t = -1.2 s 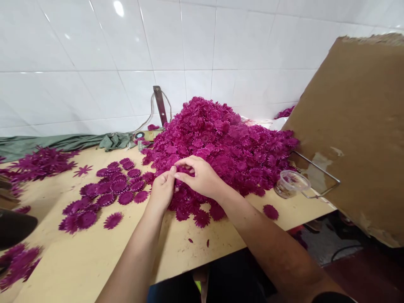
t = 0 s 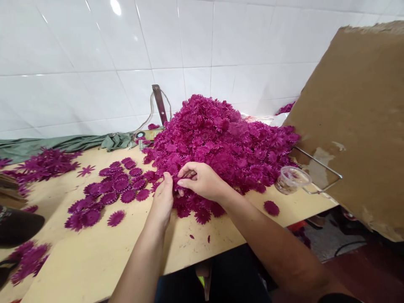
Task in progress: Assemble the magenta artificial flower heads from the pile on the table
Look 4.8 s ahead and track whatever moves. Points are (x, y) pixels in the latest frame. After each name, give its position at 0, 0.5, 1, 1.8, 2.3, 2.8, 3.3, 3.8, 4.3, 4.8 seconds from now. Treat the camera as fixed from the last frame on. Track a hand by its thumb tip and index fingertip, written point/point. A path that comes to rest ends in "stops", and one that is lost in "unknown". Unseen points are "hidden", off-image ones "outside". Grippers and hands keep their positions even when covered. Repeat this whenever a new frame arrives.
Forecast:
magenta flower head of stacked petals: (175, 182) (185, 182) (179, 181) (180, 178) (181, 180) (179, 182) (174, 175) (172, 172) (177, 177) (176, 182)
magenta fabric petal disc: hidden (205, 149) (185, 168) (184, 168) (186, 170) hidden hidden hidden hidden hidden
magenta fabric petal disc: hidden hidden hidden hidden hidden (190, 169) (190, 171) (205, 164) (179, 175) hidden
left hand: (175, 170)/(179, 189) (188, 181)/(184, 190) (186, 175)/(181, 185) (185, 175)/(178, 184) (186, 179)/(180, 181) (184, 180)/(180, 183) (178, 174)/(173, 174) (175, 172)/(173, 170) (180, 169)/(174, 185) (186, 179)/(179, 187)
right hand: (177, 182)/(177, 180) (202, 145)/(202, 148) (191, 162)/(187, 161) (185, 159)/(186, 162) (188, 161)/(188, 167) (186, 163)/(194, 169) (188, 159)/(201, 174) (198, 150)/(208, 166) (176, 177)/(180, 175) (179, 177)/(180, 180)

